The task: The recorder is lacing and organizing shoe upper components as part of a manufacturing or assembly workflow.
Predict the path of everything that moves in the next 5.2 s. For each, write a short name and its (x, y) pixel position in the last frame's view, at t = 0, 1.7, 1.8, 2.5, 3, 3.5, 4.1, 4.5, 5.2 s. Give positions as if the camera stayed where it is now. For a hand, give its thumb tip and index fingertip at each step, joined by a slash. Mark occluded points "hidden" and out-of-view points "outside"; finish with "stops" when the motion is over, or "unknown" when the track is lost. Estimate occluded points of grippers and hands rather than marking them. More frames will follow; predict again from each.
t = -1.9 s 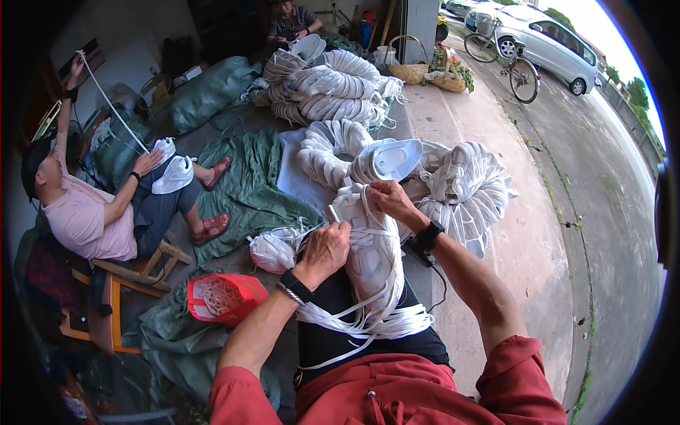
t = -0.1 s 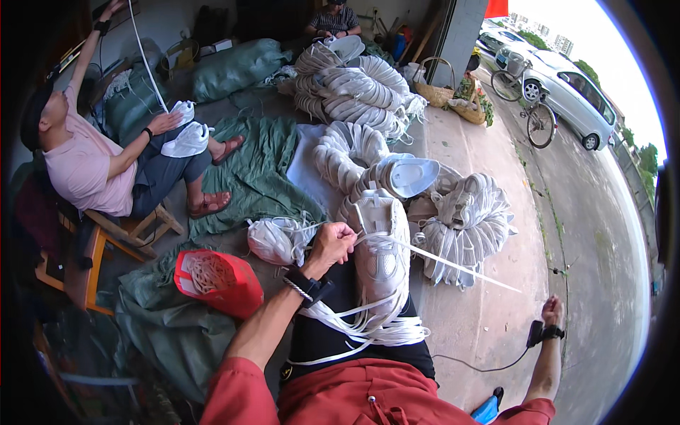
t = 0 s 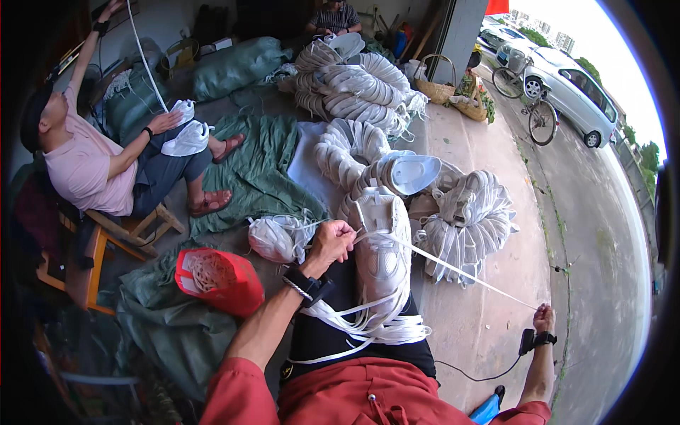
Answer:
white mesh shoe upper: (381, 244) (385, 252) (385, 252) (386, 260) (384, 264) (393, 257) (396, 260) (391, 260) (389, 256)
white flat shoelace: (414, 250) (384, 238) (385, 238) (365, 237) (361, 239) (393, 238) (396, 251) (393, 247) (381, 233)
left hand: (357, 232)/(356, 238) (356, 228)/(353, 231) (356, 228)/(352, 231) (346, 230)/(359, 217) (348, 233)/(351, 223) (379, 224)/(378, 217) (398, 244)/(397, 250) (393, 222)/(391, 229) (368, 217)/(367, 222)
right hand: (550, 305)/(548, 306) (403, 226)/(403, 222) (402, 226)/(403, 221) (360, 216)/(361, 211) (356, 225)/(354, 213) (395, 216)/(395, 213) (409, 224)/(394, 216) (401, 224)/(398, 215) (375, 221)/(376, 219)

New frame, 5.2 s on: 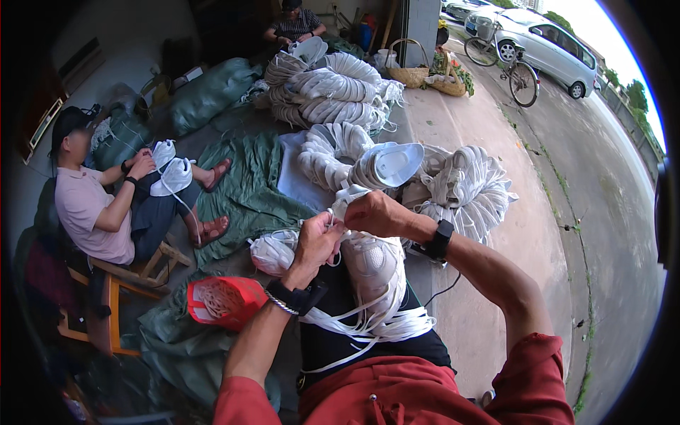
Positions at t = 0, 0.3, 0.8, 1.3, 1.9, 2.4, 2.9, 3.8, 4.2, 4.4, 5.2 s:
white flat shoelace: (359, 236) (362, 232) (359, 235) (350, 230) (313, 242) (346, 239) (362, 236) (362, 245) (360, 243) (363, 237) (368, 226)
left hand: (342, 222)/(343, 228) (353, 223)/(342, 222) (347, 225)/(343, 222) (328, 222)/(321, 224) (381, 256)/(365, 260) (362, 265)/(363, 258) (341, 224)/(340, 223) (340, 233)/(337, 230) (337, 220)/(335, 220) (330, 215)/(332, 216) (258, 259)/(255, 258)
right hand: (350, 225)/(351, 223) (367, 214)/(364, 209) (368, 219)/(361, 212) (358, 215)/(354, 210) (328, 242)/(328, 238) (331, 203)/(325, 189) (354, 215)/(350, 200) (355, 223)/(353, 216) (365, 224)/(356, 216) (385, 193)/(381, 188) (549, 182)/(551, 186)

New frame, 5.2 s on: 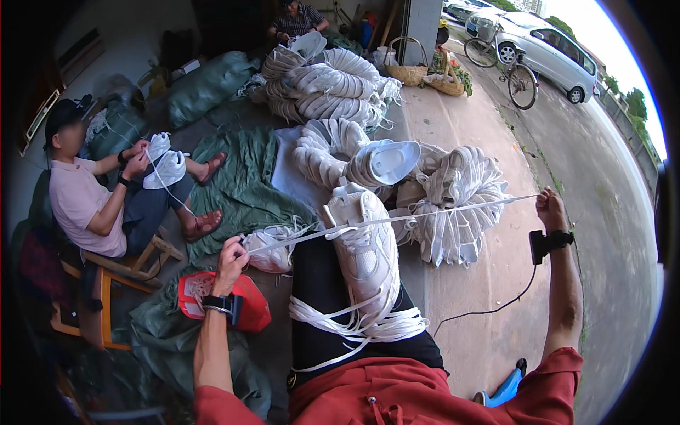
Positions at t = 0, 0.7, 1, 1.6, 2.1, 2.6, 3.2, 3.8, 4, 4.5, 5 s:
white flat shoelace: (363, 224) (361, 227) (352, 232) (348, 231) (356, 223) (362, 223) (355, 226) (335, 230) (323, 241) (313, 253) (335, 233)
left hand: (251, 254)/(248, 253) (339, 233)/(337, 229) (340, 231)/(337, 226) (335, 231)/(333, 228) (317, 243)/(314, 238) (269, 255)/(265, 260) (311, 233)/(329, 245) (218, 266)/(220, 268) (213, 297)/(214, 301) (243, 274)/(246, 276) (334, 232)/(330, 233)
right hand: (547, 186)/(549, 190) (406, 224)/(405, 227) (362, 228)/(363, 225) (360, 224)/(363, 223) (438, 187)/(432, 179) (573, 182)/(568, 177) (393, 210)/(389, 218) (371, 213)/(376, 217) (366, 211)/(373, 212) (341, 217)/(337, 215) (347, 224)/(343, 221)

